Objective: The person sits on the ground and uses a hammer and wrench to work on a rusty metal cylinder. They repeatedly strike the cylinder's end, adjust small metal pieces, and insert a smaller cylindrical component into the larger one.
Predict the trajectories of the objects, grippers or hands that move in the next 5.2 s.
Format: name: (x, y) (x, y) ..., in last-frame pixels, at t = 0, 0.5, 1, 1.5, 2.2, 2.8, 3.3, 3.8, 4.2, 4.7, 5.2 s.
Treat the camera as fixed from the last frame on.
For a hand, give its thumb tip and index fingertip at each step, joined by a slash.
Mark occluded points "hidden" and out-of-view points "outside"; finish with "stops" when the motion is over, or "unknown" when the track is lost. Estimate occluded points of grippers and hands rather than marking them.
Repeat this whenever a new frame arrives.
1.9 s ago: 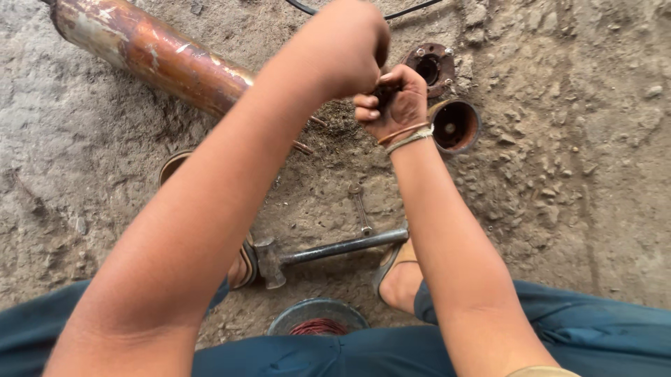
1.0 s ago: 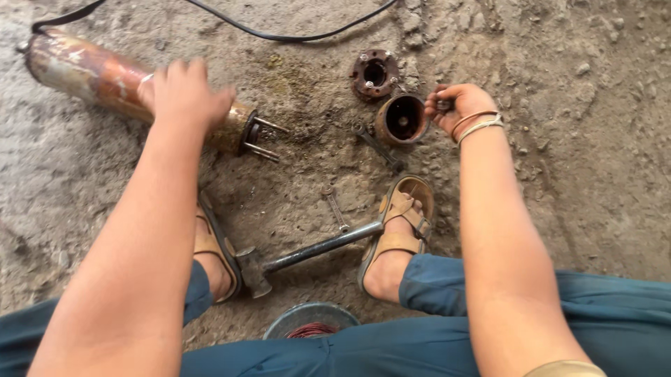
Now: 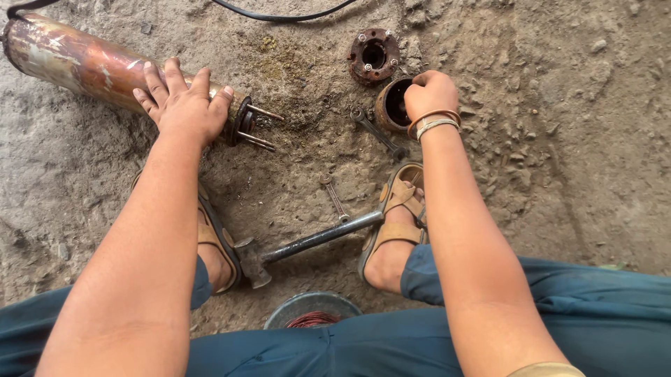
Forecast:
long rusty metal motor cylinder: (121, 79) (120, 86) (122, 104) (117, 118) (121, 117) (124, 64) (123, 71) (123, 83) (125, 78) (129, 71) (132, 55)
handful of small metal nuts: (420, 106) (408, 116) stops
left hand: (228, 90)/(207, 70) (228, 109)/(210, 81) (209, 162)/(181, 115) (200, 184)/(176, 130) (211, 174)/(184, 121) (228, 95)/(187, 58) (228, 113)/(198, 70) (224, 127)/(189, 79) (226, 121)/(179, 75) (225, 105)/(180, 69) (231, 68)/(190, 44)
right hand: (418, 90)/(414, 82) (300, 126)/(301, 113) (257, 162)/(255, 166) (248, 184)/(248, 185) (282, 123)/(288, 124) (367, 104)/(365, 108) (332, 133)/(338, 136) (288, 129)/(297, 123) (292, 115)/(295, 120) (296, 105)/(296, 106) (288, 87)/(291, 82)

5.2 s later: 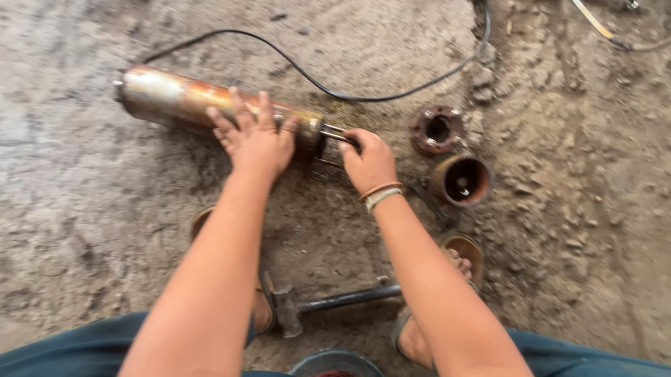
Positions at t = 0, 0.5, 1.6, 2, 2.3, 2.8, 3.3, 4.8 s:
long rusty metal motor cylinder: (220, 113) (226, 108) (220, 129) (227, 124) (234, 126) (293, 148) (330, 176) (265, 135)
left hand: (296, 120)/(264, 93) (307, 122)/(278, 94) (284, 159)/(253, 120) (282, 173)/(247, 135) (284, 155)/(243, 157) (310, 147)/(279, 175) (339, 169)/(321, 185) (230, 118)/(265, 108)
right hand: (346, 142)/(349, 137) (349, 147)/(359, 147) (326, 192)/(333, 186) (314, 173)/(323, 171) (319, 172)/(329, 176) (377, 207)/(382, 211) (424, 244)/(436, 253) (324, 169)/(293, 82)

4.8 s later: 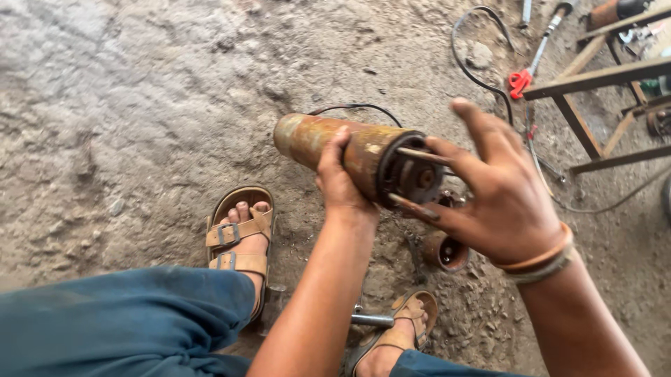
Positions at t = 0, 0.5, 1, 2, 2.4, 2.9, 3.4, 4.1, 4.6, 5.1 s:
long rusty metal motor cylinder: (346, 153) (352, 158) (357, 161) (363, 172) (362, 176) (354, 201) (344, 215) (340, 215) (335, 205) (327, 108)
left hand: (342, 130)/(346, 132) (367, 145)/(338, 162) (376, 153)/(350, 163) (377, 163)/(363, 177) (379, 172)/(361, 186) (379, 204)/(347, 216) (337, 178)/(295, 195) (259, 136)/(271, 144) (240, 134)/(252, 138) (228, 2)/(242, 40)
right hand: (419, 202)/(434, 138) (427, 212)/(454, 155) (440, 233)/(466, 174) (480, 247)/(475, 199) (501, 219)/(458, 206) (405, 287)/(418, 272) (384, 288)/(396, 278) (378, 287)/(396, 271) (382, 276)/(396, 265) (362, 196)/(370, 178)

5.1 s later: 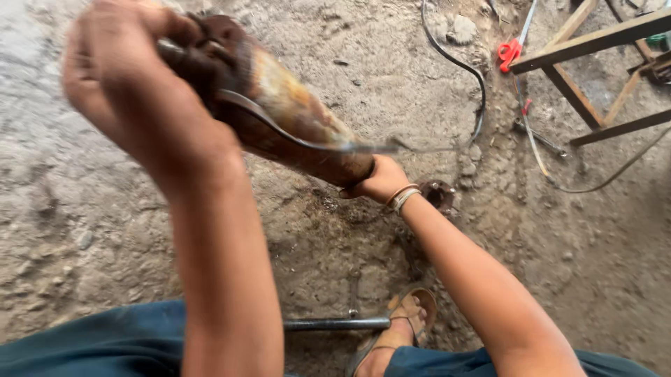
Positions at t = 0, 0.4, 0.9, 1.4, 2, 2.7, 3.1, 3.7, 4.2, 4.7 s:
long rusty metal motor cylinder: (281, 117) (331, 167) (333, 204) (325, 210) stops
hammer with metal handle: (320, 325) (320, 325) (320, 325) (323, 330) (392, 341) (365, 289) (331, 297) (315, 293) (363, 300) (314, 172)
black power cable: (430, 148) (430, 148) (430, 148) (430, 148) (401, 173) (216, 116) (236, 110) (256, 101) stops
left hand: (127, 18)/(155, 59) (215, 72)/(229, 85) (242, 113)/(250, 116) (221, 144)/(218, 146) (362, 146)/(359, 142) (145, 164)/(145, 176) (135, 135)/(70, 120) (221, 155)/(200, 158) (254, 211)/(243, 209) (380, 252)/(378, 223)
right hand: (348, 195)/(355, 175) (377, 241)/(394, 230) (377, 268)/(394, 260) (299, 320)/(298, 306) (352, 296)/(351, 296) (337, 262)/(338, 254) (300, 278)/(308, 265) (287, 280)/(293, 266) (328, 255)/(335, 248) (336, 149)/(348, 150)

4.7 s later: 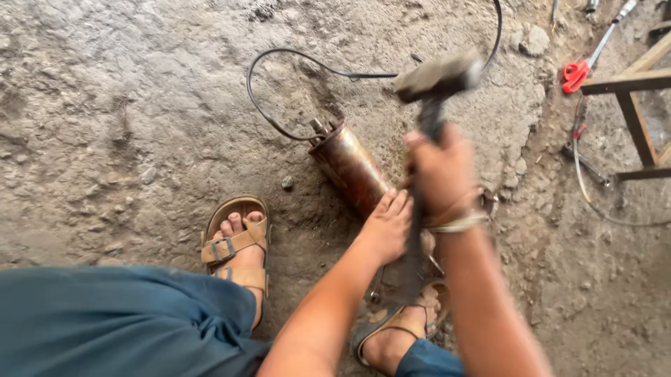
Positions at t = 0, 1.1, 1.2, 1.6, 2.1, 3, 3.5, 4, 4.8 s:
long rusty metal motor cylinder: (367, 188) (362, 193) (372, 188) (378, 197) (373, 194) (397, 175) (398, 177) (398, 178) (393, 179)
hammer with metal handle: (428, 147) (379, 158) (403, 142) (392, 160) (387, 146) (442, 120) (507, 83) (510, 70) (433, 134)
left hand: (409, 244)/(414, 216) (404, 232)/(417, 207) (416, 240)/(421, 208) (434, 249)/(429, 213) (434, 245)/(424, 221) (455, 157)/(472, 155) (446, 217)/(439, 218) (443, 226)/(430, 216) (442, 234)/(429, 218)
right hand: (402, 135)/(412, 138) (363, 152)/(368, 149) (384, 146)/(390, 140) (380, 165)/(393, 153) (367, 149)/(383, 145) (415, 129)/(423, 121) (479, 99)/(479, 107) (485, 94)/(482, 98) (426, 133)/(436, 133)

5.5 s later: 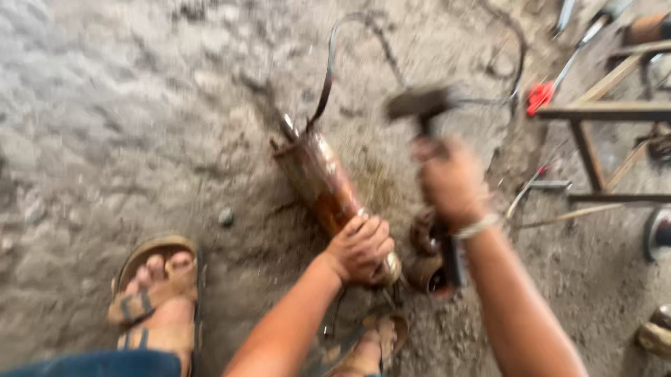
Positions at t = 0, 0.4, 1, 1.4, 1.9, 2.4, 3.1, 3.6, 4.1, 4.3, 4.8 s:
long rusty metal motor cylinder: (335, 204) (328, 213) (319, 212) (307, 222) (315, 232) (313, 235) (324, 221) (328, 219) (326, 217) (330, 207) (326, 210)
hammer with metal handle: (434, 162) (351, 183) (354, 205) (480, 161) (491, 139) (467, 143) (481, 146) (433, 143) (400, 196) (483, 202) (461, 219)
left hand: (388, 260)/(385, 242) (371, 275)/(374, 253) (360, 287)/(378, 254) (354, 298)/(363, 251) (359, 308)/(366, 252) (357, 310)/(367, 256) (381, 296)/(372, 252) (387, 290)/(376, 258) (387, 282)/(380, 250) (393, 263)/(382, 238) (375, 270)/(372, 223)
right hand: (419, 149)/(418, 158) (350, 167)/(357, 173) (351, 148)/(351, 166) (422, 160)/(411, 176) (418, 171)/(422, 163) (434, 156)/(429, 165) (421, 183)/(425, 171) (397, 177)/(399, 175) (385, 194)/(382, 192) (482, 199)/(454, 194) (455, 225)/(439, 207)

